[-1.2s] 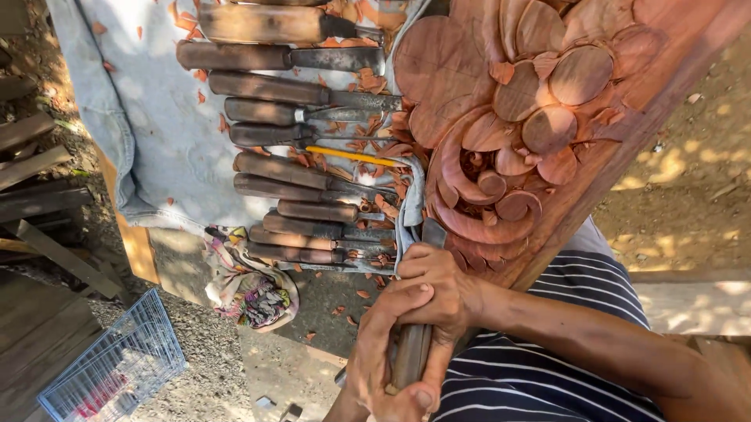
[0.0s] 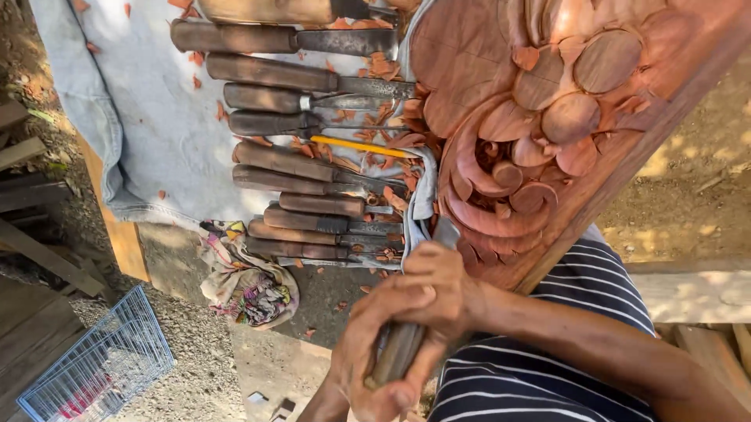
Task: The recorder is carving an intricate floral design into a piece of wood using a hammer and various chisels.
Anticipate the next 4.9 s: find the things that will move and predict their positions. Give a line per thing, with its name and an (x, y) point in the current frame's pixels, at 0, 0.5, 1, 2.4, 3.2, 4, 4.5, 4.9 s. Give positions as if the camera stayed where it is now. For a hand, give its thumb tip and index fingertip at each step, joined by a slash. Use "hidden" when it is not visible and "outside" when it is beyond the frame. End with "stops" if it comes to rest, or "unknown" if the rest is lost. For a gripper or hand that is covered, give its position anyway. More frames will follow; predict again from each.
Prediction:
wooden-handled chisel: (408, 331) (402, 339) (405, 341) (419, 355) (397, 347) (596, 177) (620, 201) (640, 220)
black claw hammer: hidden hidden hidden (342, 338) (342, 338) (381, 361) outside (455, 373)
left hand: (401, 388)/(421, 296) (410, 370)/(410, 304) (415, 348)/(413, 308) (389, 383)/(411, 310) (338, 416)/(386, 296) (389, 380)/(363, 353) outside (456, 366)/(449, 382)
right hand: (401, 360)/(396, 313) (402, 382)/(393, 324) (393, 370)/(394, 328) (419, 375)/(411, 348) (412, 420)/(391, 326) (497, 195)/(505, 175) (455, 217)/(456, 192) (448, 258)/(452, 220)

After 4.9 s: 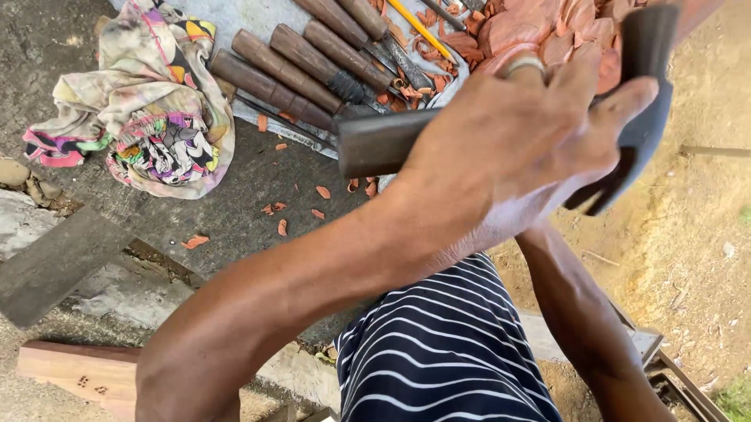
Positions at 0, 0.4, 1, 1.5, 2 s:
wooden-handled chisel: (595, 147) (604, 160) (453, 273) (409, 223) (422, 224)
black claw hammer: (563, 131) (549, 152) (297, 261) (310, 232) (310, 232)
left hand: (558, 133)/(650, 67) (503, 200)/(568, 115) (323, 289)/(318, 228) (418, 243)/(412, 192) (433, 243)/(416, 181)
right hand: (490, 126)/(520, 93) (553, 163)/(569, 143) (460, 305)/(455, 254) (392, 267)/(399, 225) (424, 218)/(409, 225)

